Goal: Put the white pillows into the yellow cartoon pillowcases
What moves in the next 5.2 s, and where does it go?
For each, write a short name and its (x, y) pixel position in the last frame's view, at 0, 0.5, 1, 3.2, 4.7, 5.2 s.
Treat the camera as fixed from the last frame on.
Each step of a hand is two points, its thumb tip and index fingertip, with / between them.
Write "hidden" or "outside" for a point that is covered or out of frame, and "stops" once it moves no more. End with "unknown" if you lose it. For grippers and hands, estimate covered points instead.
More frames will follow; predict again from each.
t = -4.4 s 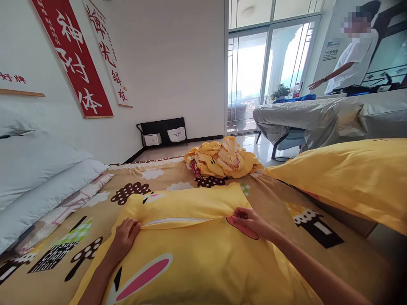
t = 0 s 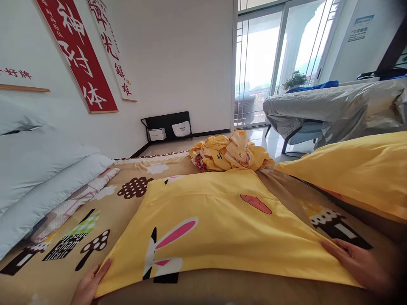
pillow in yellow rabbit-and-carrot pillowcase: (210, 222) (210, 230) (207, 227) (207, 236) (212, 221) (214, 220)
left hand: (111, 259)/(111, 259) (106, 271)/(102, 280) (202, 219)/(203, 202) (141, 212)/(140, 201) unknown

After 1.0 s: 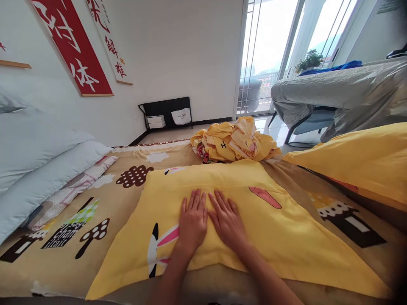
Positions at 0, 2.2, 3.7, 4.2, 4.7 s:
pillow in yellow rabbit-and-carrot pillowcase: (210, 220) (212, 231) (214, 213) (216, 211) (217, 210)
left hand: (205, 211)/(206, 194) (139, 206)/(137, 193) unknown
right hand: (210, 213)/(209, 194) (258, 187)/(257, 168) (172, 182)/(171, 175) unknown

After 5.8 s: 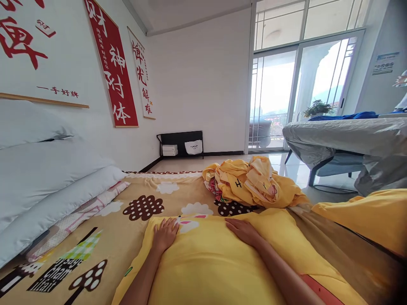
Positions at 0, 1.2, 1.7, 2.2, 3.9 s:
pillow in yellow rabbit-and-carrot pillowcase: (219, 271) (190, 288) (206, 286) (202, 278) (198, 269)
left hand: (177, 225)/(176, 220) (109, 241)/(108, 245) (200, 220)/(205, 213) (240, 245)/(232, 237) (236, 246)/(231, 240)
right hand: (227, 223)/(224, 220) (301, 275)/(288, 254) (243, 241)/(240, 230) (261, 243)/(257, 234) (275, 233)/(274, 238)

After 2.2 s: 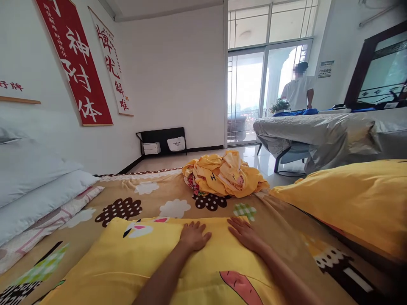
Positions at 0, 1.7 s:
pillow in yellow rabbit-and-carrot pillowcase: (178, 271) (175, 263)
right hand: (230, 228)/(228, 221) (242, 217)/(241, 221)

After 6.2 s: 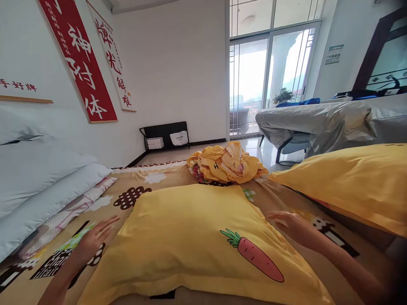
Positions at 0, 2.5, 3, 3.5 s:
pillow in yellow rabbit-and-carrot pillowcase: (197, 237) (199, 249) (197, 245) (195, 244)
left hand: (117, 227)/(122, 220) (175, 249)/(170, 229) (125, 267)/(112, 259) (168, 207)/(171, 200)
right hand: (257, 213)/(252, 211) (226, 255)/(229, 230) (236, 222)/(238, 207) (172, 218)/(174, 206)

